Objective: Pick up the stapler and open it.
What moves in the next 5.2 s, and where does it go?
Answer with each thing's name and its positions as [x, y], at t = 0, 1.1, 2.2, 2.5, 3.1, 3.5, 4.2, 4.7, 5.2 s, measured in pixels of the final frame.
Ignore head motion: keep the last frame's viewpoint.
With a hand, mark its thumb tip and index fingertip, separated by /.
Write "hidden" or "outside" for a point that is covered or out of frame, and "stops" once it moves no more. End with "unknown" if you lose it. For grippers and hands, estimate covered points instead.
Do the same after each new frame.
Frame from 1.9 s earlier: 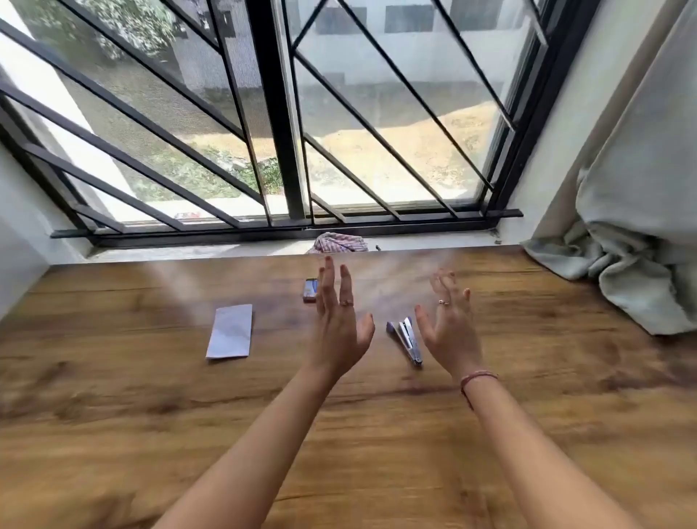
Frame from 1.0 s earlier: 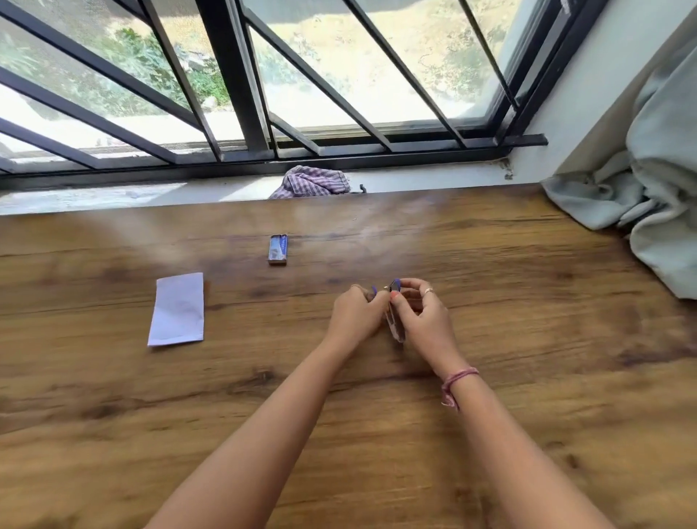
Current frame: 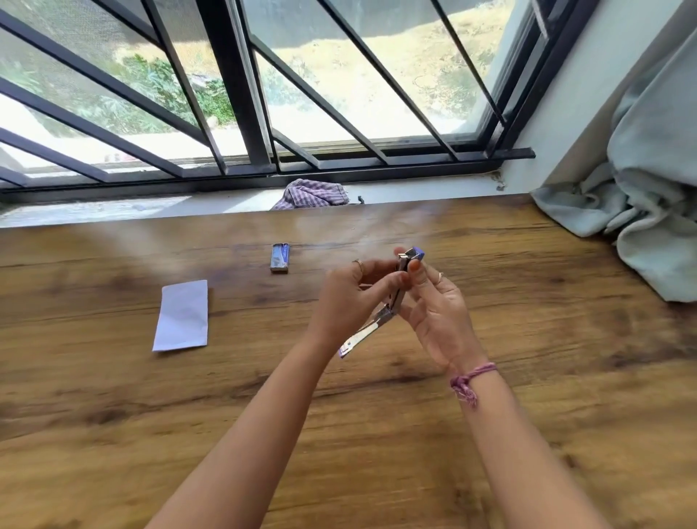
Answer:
metal stapler with blue tips: [390, 307] [380, 287] [344, 310] [361, 325] [372, 338] [369, 335] [367, 334] [369, 333] [372, 344]
left hand: [405, 277]/[407, 261] [351, 272]/[344, 260] [334, 283]/[346, 285] [355, 291]/[368, 295] [373, 305]/[389, 311] [367, 300]/[380, 299] [366, 299]/[381, 300] [371, 296]/[386, 297] [373, 308]/[384, 311]
right hand: [411, 265]/[394, 256] [415, 262]/[413, 250] [384, 333]/[379, 307] [388, 291]/[379, 279] [376, 282]/[355, 278] [366, 294]/[345, 281] [364, 300]/[346, 281] [368, 295]/[348, 280] [369, 309]/[350, 297]

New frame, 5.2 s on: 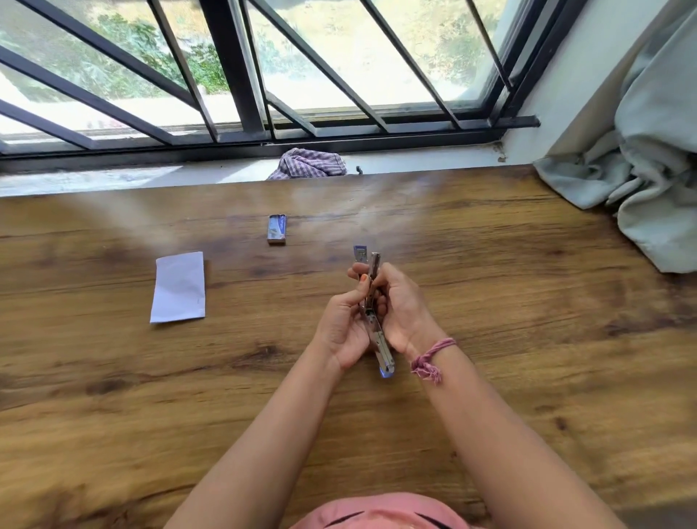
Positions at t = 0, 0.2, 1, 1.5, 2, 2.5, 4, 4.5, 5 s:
metal stapler with blue tips: [372, 314] [372, 314] [372, 317] [370, 316] [372, 316] [372, 310] [367, 300] [369, 302] [363, 298]
left hand: [373, 279]/[384, 282] [374, 280]/[386, 281] [374, 282]/[388, 284] [373, 280]/[387, 280] [373, 284]/[387, 282] [370, 278]/[384, 284] [371, 274]/[382, 273] [370, 279]/[378, 274] [368, 269]/[375, 265]
right hand: [369, 280]/[350, 268] [369, 279]/[349, 268] [369, 283]/[346, 273] [368, 276]/[359, 270] [368, 276]/[359, 272] [368, 283]/[356, 268] [373, 264]/[351, 260] [369, 269]/[349, 262] [369, 277]/[353, 251]

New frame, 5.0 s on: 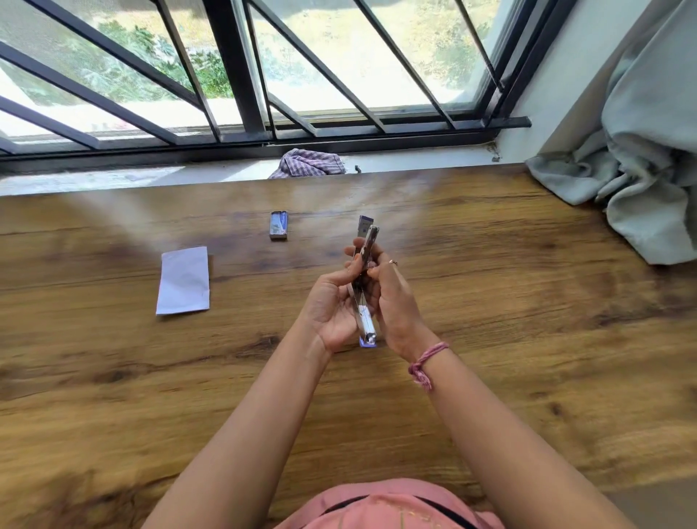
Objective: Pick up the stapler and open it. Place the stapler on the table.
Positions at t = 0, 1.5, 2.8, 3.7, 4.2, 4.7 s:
metal stapler with blue tips: [363, 287] [323, 296] [302, 291] [312, 290] [313, 286] [323, 288]
left hand: [368, 258]/[374, 255] [318, 302]/[320, 274] [301, 286]/[320, 288] [313, 284]/[334, 289] [312, 278]/[333, 282] [326, 281]/[339, 282]
right hand: [369, 266]/[353, 242] [372, 296]/[355, 284] [350, 253]/[347, 249] [363, 247]/[355, 241] [363, 245]/[354, 236] [341, 270]/[344, 265]

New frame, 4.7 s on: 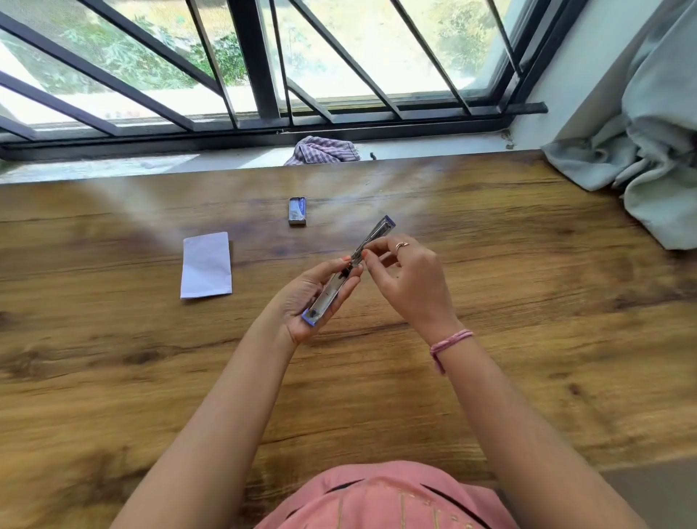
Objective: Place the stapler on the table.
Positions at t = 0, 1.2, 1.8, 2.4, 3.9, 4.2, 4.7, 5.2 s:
metal stapler with blue tips: [348, 269] [354, 275] [357, 278] [358, 279] [355, 269] [349, 284] [350, 284] [377, 283]
left hand: [351, 263]/[364, 263] [357, 271]/[366, 274] [355, 275]/[376, 270] [358, 277]/[373, 269] [359, 274]/[359, 259] [342, 294]/[349, 277] [350, 290]/[353, 273] [376, 277]/[376, 274]
right hand: [367, 252]/[369, 247] [376, 267]/[362, 258] [374, 255]/[384, 235] [371, 262]/[387, 230] [370, 270]/[367, 262] [411, 254]/[406, 217] [405, 303]/[376, 266] [423, 295]/[416, 279]

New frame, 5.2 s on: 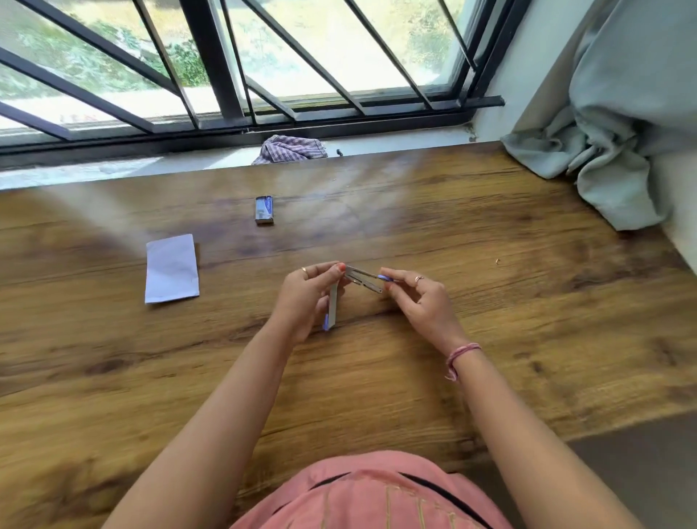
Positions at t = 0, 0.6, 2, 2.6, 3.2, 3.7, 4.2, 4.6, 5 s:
metal stapler with blue tips: [344, 276] [350, 271] [332, 258] stops
tiny loose staple: [497, 261] [497, 261] [497, 261] [497, 261] hidden hidden [491, 264] [417, 288] [305, 321]
left hand: [343, 270]/[343, 268] [343, 256]/[337, 263] [323, 271]/[318, 253] [318, 276]/[285, 237] [341, 313]/[329, 293] [338, 313]/[327, 298] [340, 316]/[330, 301] [321, 324]/[315, 308] [257, 327]/[251, 313]
right hand: [390, 286]/[383, 271] [390, 287]/[390, 265] [378, 250]/[378, 240] [381, 264]/[381, 244] [484, 275]/[486, 268] [499, 263]/[501, 258] [498, 259]/[498, 262] [424, 288]/[424, 288] [308, 321]/[310, 315]

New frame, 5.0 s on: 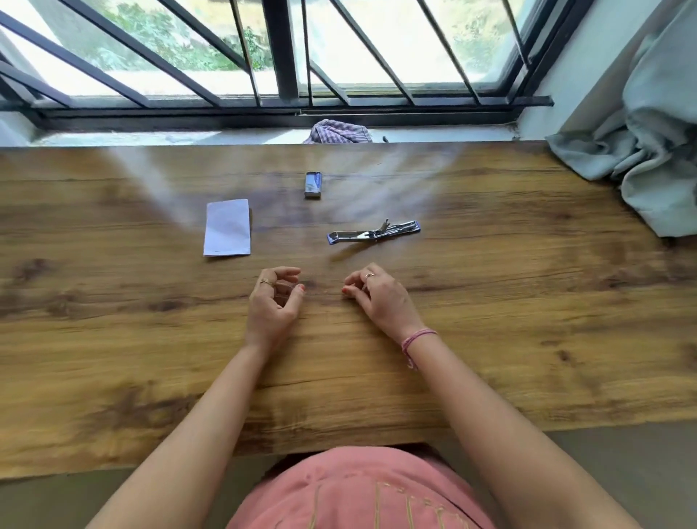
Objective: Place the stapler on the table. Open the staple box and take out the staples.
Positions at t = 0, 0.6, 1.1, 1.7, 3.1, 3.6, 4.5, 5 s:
blue staple box sleeve: [313, 184] [313, 184] [313, 184] [308, 187] [302, 229] [297, 266] [275, 273] [275, 273]
white inner tray of the staple box: hidden hidden hidden hidden [287, 254] [259, 261] [260, 265] [274, 258]
left hand: [300, 287]/[297, 272] [289, 264]/[288, 250] [313, 202]/[292, 168] [313, 203]/[306, 158] [304, 259]/[289, 234] [271, 271]/[258, 252] [276, 271]/[261, 253] [287, 272]/[271, 248]
right hand: [346, 287]/[348, 283] [354, 262]/[353, 259] [339, 192]/[341, 192] [322, 178]/[325, 174] [306, 224]/[310, 228] [301, 263]/[309, 260] [271, 252]/[267, 246] [289, 242]/[279, 238]

